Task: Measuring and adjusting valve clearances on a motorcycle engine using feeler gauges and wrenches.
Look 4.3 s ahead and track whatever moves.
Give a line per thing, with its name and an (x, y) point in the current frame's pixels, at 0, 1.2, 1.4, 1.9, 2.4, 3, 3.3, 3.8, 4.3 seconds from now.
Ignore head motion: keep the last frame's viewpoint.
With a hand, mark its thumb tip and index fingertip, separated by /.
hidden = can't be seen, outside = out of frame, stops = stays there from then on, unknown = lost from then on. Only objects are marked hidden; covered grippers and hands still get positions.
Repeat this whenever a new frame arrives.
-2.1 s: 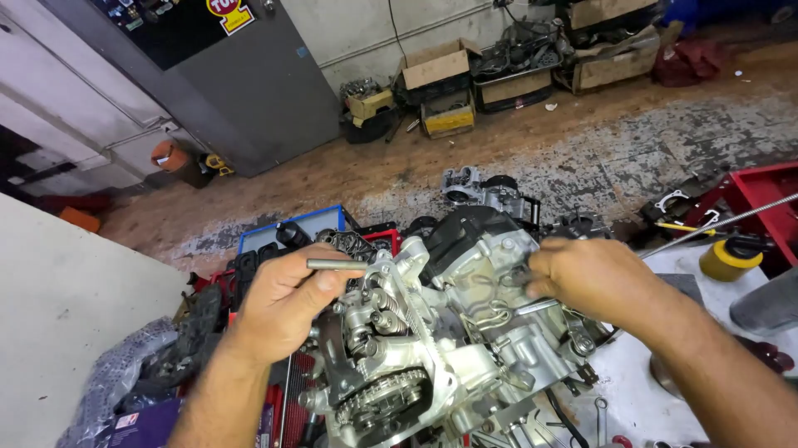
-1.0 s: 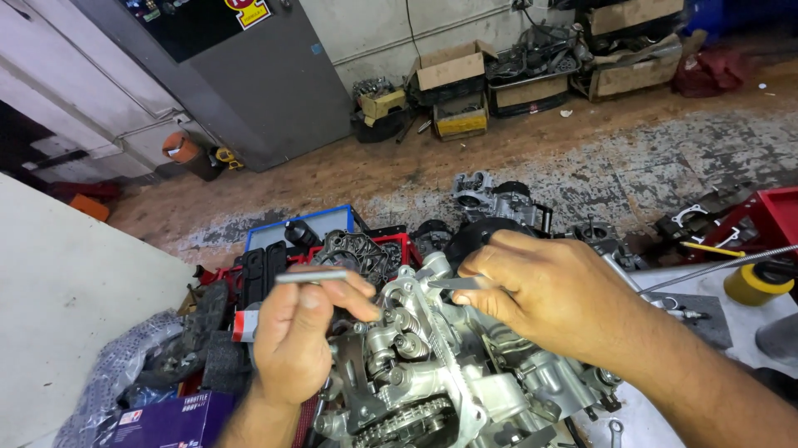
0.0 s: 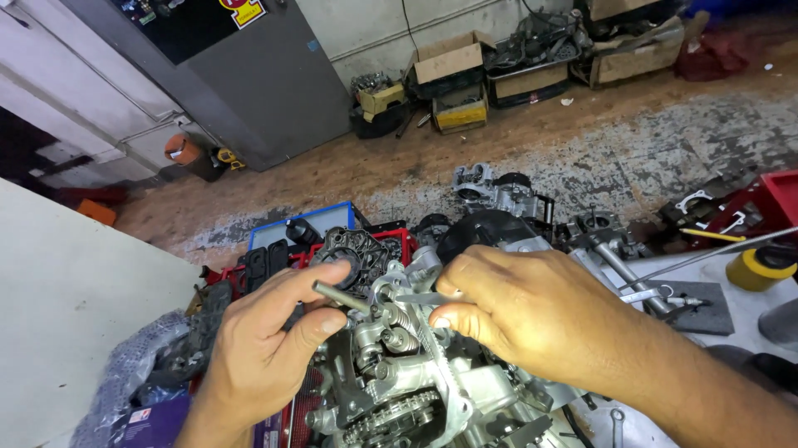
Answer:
small T-shaped tappet adjusting tool: (340, 296) (355, 299) (375, 299) (365, 299) (367, 301) (363, 297) (432, 351) (380, 323) (329, 295)
thin feeler gauge blade: (424, 299) (448, 293) (456, 289) (448, 290) (441, 293) (428, 296) (415, 314) (415, 298) (442, 288)
left hand: (337, 312)/(339, 269) (358, 305)/(339, 275) (361, 308)/(369, 292) (352, 305)/(352, 283) (346, 305)/(349, 291) (350, 305)/(347, 275) (377, 323)/(386, 295) (426, 375)/(397, 293) (332, 315)/(331, 282)
right hand: (439, 320)/(462, 302) (463, 316)/(481, 294) (466, 310)/(487, 289) (457, 312)/(478, 289) (451, 314)/(472, 290) (439, 320)/(462, 293) (422, 329)/(440, 320) (402, 315)/(447, 300) (446, 303)/(461, 290)

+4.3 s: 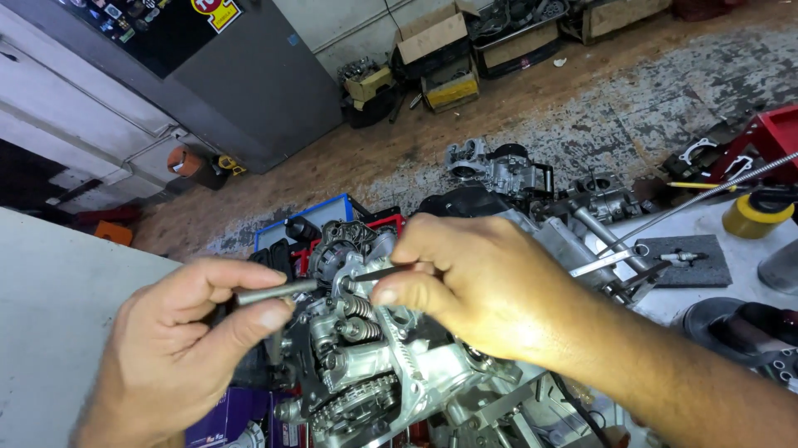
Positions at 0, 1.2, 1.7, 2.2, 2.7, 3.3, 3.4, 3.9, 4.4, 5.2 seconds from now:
small T-shaped tappet adjusting tool: (277, 292) (313, 313) (301, 307) (312, 291) (302, 297) (313, 299) (315, 300) (311, 298) (297, 291) (299, 302)
thin feeler gauge blade: (379, 274) (361, 299) hidden hidden hidden hidden hidden hidden hidden hidden
left hand: (281, 311)/(278, 279) (296, 309)/(306, 289) (298, 299)/(296, 278) (298, 297)/(297, 276) (288, 305)/(294, 275) (304, 302)/(288, 285) (298, 300)/(289, 285) (292, 299)/(293, 284) (274, 290)/(271, 286) (282, 294)/(278, 290)
right hand: (377, 288)/(405, 273) (378, 310)/(376, 295) (364, 314)/(385, 322) (362, 312)/(370, 309) (362, 313)/(367, 305) (363, 314)/(362, 301) (363, 314)/(366, 302) (365, 313)/(374, 307) (363, 312)/(366, 305) (363, 314)/(378, 314)

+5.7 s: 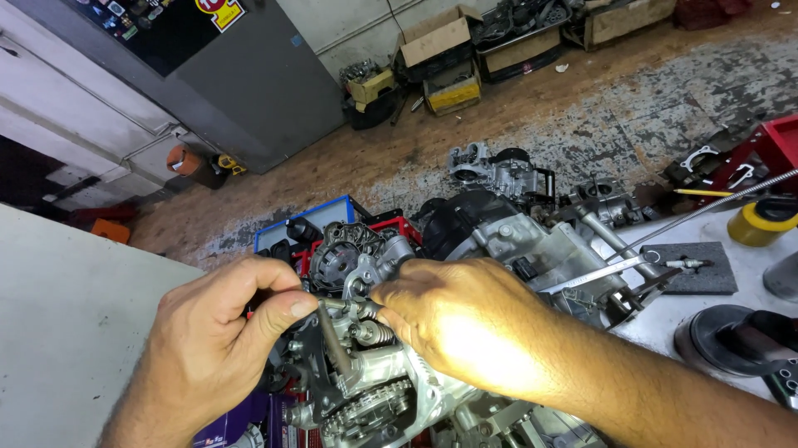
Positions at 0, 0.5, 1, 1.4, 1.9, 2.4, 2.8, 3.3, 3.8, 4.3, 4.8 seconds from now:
small T-shaped tappet adjusting tool: (325, 314) (332, 316) (284, 295) (285, 301) (274, 288) (299, 295) (296, 300) (311, 292) (308, 299) (322, 306) (320, 298)
long offset ring wrench: (591, 275) (591, 275) (591, 275) (591, 275) (591, 275) (591, 275) (591, 275) (591, 275) (622, 256) (414, 228) (413, 216)
left hand: (308, 296)/(295, 301) (312, 297)/(298, 302) (259, 282)/(248, 278) (258, 280)/(257, 291) (239, 281)/(261, 275) (267, 302)/(297, 289) (263, 313)/(293, 290) (308, 309)/(296, 282) (316, 306)/(297, 289) (313, 314)/(317, 294) (316, 316)/(321, 306)
right hand: (380, 317)/(393, 317) (380, 318)/(392, 315) (383, 316)/(392, 315) (383, 316)/(390, 318) (392, 317)/(379, 295) (391, 339)/(345, 302) (349, 309)/(343, 312) (535, 266)/(557, 296) (586, 254)/(578, 247) (418, 258)/(373, 243) (428, 242)/(373, 227)

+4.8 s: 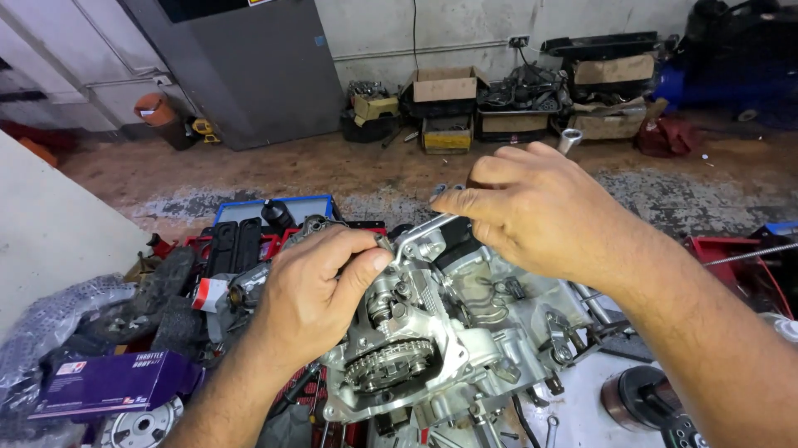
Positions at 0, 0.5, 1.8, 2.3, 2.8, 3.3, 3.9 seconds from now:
long offset ring wrench: (486, 197) (484, 194) (445, 184) (471, 194) (505, 240) (498, 228) (467, 206)
right hand: (476, 227)/(437, 201) (468, 222)/(434, 196) (449, 187)/(429, 184) (441, 234)/(474, 201) (448, 271)/(506, 251) (430, 253)/(501, 232) (427, 239)/(472, 209)

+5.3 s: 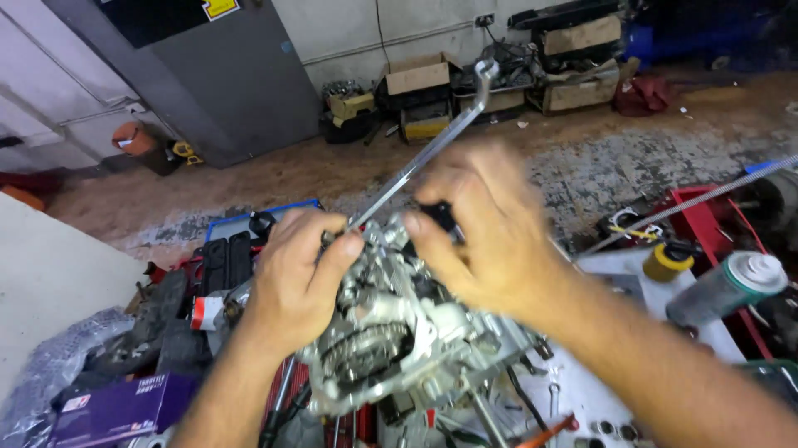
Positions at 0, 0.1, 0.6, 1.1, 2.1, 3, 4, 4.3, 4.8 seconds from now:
small T-shaped tappet adjusting tool: (330, 236) (342, 239) (323, 226) (323, 227) (324, 229) (324, 227) (324, 229) (324, 229) (345, 254)
thin feeler gauge blade: hidden hidden (378, 253) (396, 249) (375, 255) (409, 268) (395, 284) (392, 285) (418, 289)
long offset ring wrench: (414, 168) (437, 177) (426, 156) (426, 156) (428, 154) (424, 157) (429, 158) (431, 156) (470, 198)
left hand: (352, 241)/(348, 236) (364, 244)/(353, 240) (350, 223)/(344, 220) (349, 226)/(345, 222) (350, 225)/(347, 221) (350, 224)/(347, 222) (350, 226)/(346, 220) (351, 226)/(347, 223) (365, 259)/(364, 258)
right hand: (417, 212)/(427, 201) (402, 252)/(402, 237) (394, 259)/(379, 247) (420, 248)/(403, 239) (386, 256)/(379, 247) (390, 267)/(383, 262) (400, 281)/(388, 274) (405, 283)/(389, 276) (414, 292)/(403, 264)

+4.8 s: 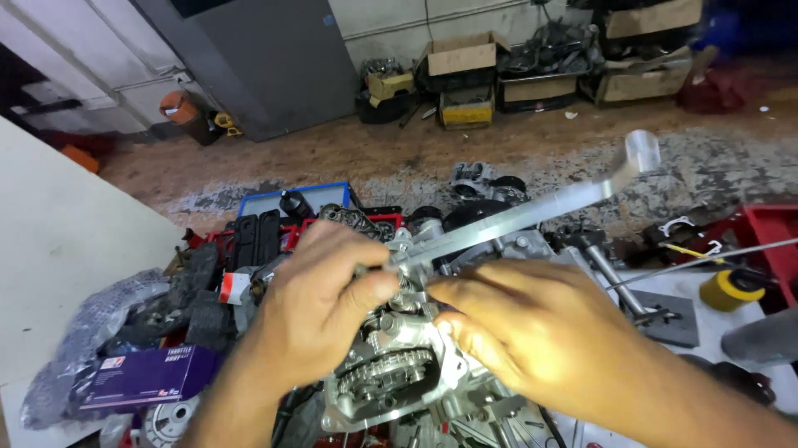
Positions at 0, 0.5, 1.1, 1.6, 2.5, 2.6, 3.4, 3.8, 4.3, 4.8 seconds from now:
small T-shaped tappet adjusting tool: (368, 269) (371, 278) (368, 278) (368, 284) (365, 283) (365, 282) (369, 275) (325, 228) (339, 238) (341, 238)
thin feeler gauge blade: (445, 311) (474, 319) (474, 319) (474, 319) (474, 319) (474, 319) (474, 319) (449, 313) (416, 305) (413, 290)
long offset ring wrench: (517, 219) (521, 246) (522, 277) (525, 280) (511, 236) (497, 217) (510, 227) (413, 130) (420, 129) (423, 132)
left hand: (389, 280)/(389, 272) (381, 290)/(388, 268) (370, 297)/(359, 289) (365, 299)/(365, 302) (364, 298)/(364, 309) (365, 296)/(366, 302) (369, 293)/(363, 302) (364, 222)/(360, 220) (376, 231)/(374, 232) (379, 232)/(379, 234)
right hand: (442, 324)/(432, 288) (508, 268)/(445, 228) (524, 290)/(445, 248) (444, 306)/(500, 298) (430, 289)/(482, 259) (438, 278)/(476, 246) (425, 270)/(486, 242) (475, 316)/(490, 304) (439, 308)/(432, 297) (422, 295)/(425, 297)

